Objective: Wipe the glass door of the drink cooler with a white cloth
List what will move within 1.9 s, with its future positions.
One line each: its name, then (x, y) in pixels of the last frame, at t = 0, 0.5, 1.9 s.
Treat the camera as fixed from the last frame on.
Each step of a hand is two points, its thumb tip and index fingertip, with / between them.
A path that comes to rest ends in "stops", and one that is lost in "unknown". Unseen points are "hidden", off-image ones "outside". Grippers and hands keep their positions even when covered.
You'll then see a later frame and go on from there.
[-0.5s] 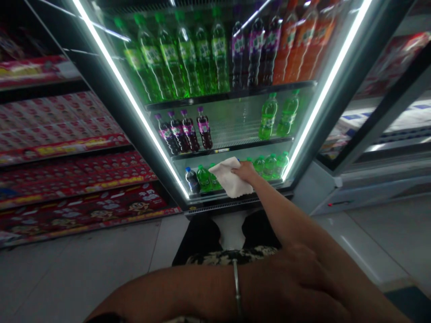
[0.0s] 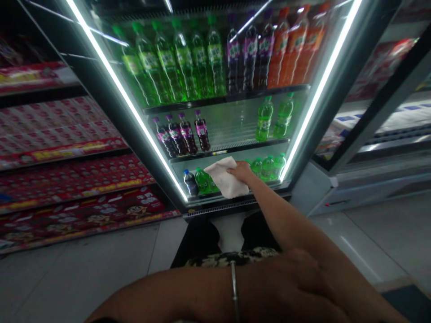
left hand: outside/(338, 320) (324, 322)/(334, 316) (284, 241)/(294, 242)

